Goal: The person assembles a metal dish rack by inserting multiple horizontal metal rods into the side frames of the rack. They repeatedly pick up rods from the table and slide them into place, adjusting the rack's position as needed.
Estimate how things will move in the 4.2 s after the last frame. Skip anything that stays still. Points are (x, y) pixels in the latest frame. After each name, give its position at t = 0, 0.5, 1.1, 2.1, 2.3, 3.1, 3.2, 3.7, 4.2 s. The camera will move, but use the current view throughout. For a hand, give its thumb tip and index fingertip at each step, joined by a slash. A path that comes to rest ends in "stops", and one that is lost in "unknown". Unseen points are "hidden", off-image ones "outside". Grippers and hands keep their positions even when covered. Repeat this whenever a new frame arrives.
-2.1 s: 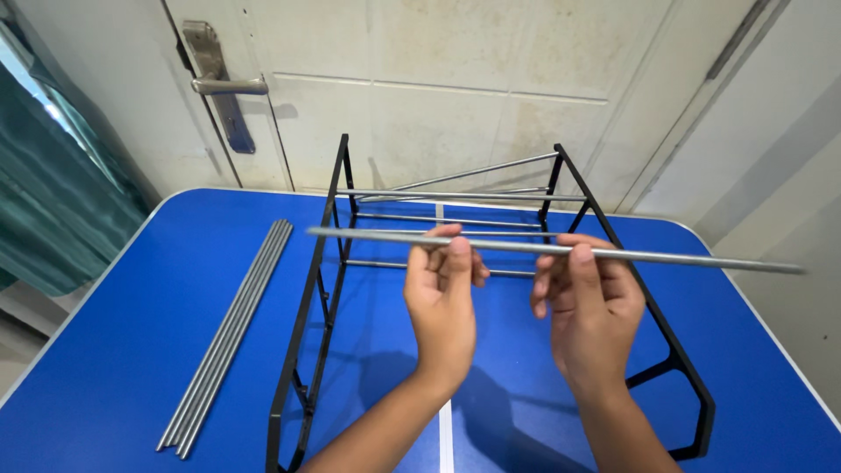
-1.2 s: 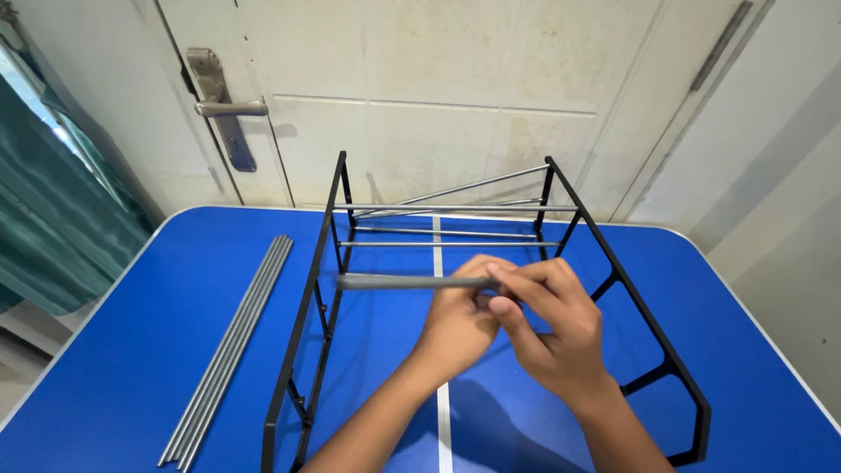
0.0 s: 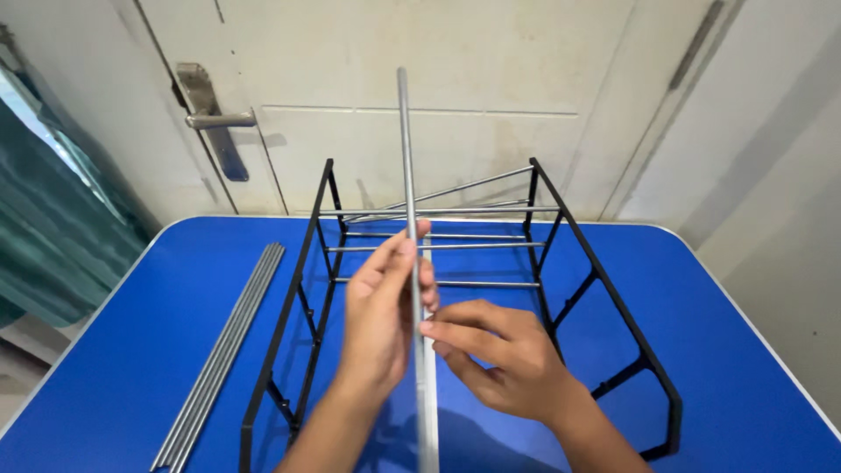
silver metal rod: (415, 276) (187, 227) (227, 327) (202, 343) (204, 342) (204, 344) (191, 340) stops
left hand: (405, 245)/(425, 226) (197, 269)/(213, 245) (243, 324)/(233, 325) (246, 328)/(227, 313) (245, 330)/(229, 311) (251, 324)/(231, 307) (267, 319)/(253, 301) (319, 317)/(333, 313) (335, 324)/(342, 321)
right hand: (441, 344)/(429, 326) (455, 330)/(444, 315) (454, 323)/(444, 312) (446, 324)/(435, 309) (447, 325)/(436, 308) (455, 316)/(443, 300) (469, 305)/(457, 289) (578, 231)/(578, 214) (607, 270)/(586, 241)

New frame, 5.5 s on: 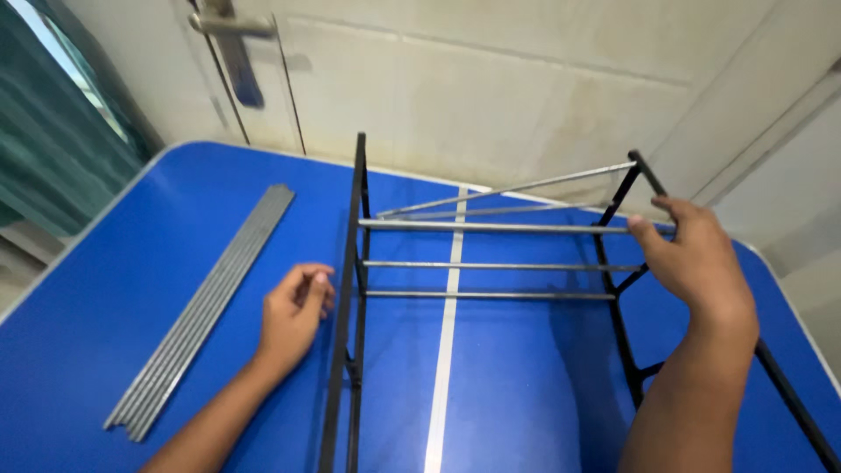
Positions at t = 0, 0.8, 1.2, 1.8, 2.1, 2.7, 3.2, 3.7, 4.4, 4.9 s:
black-framed metal dish rack: (506, 292) (476, 253) (450, 251) (450, 247) (453, 245) (517, 263) (556, 344) (566, 344) (564, 353) (562, 349)
silver metal rod: (513, 227) (514, 228) (492, 232) (494, 233) (500, 231) (511, 236) (529, 252) (553, 244) (525, 221) (593, 174)
left hand: (326, 279)/(331, 274) (369, 284)/(375, 270) (364, 287)/(367, 271) (362, 284)/(367, 270) (364, 281)/(369, 271) (346, 265)/(355, 254) (387, 238)/(385, 224) (425, 240)/(423, 228) (368, 213)/(363, 216) (371, 202)/(371, 213)
right hand: (630, 221)/(656, 198) (406, 240)/(409, 226) (361, 244)/(365, 230) (368, 245)/(372, 230) (371, 245)/(364, 219) (646, 208)/(672, 176) (690, 271)/(703, 244) (695, 273)/(701, 248) (687, 269)/(693, 245) (685, 256)/(709, 234)

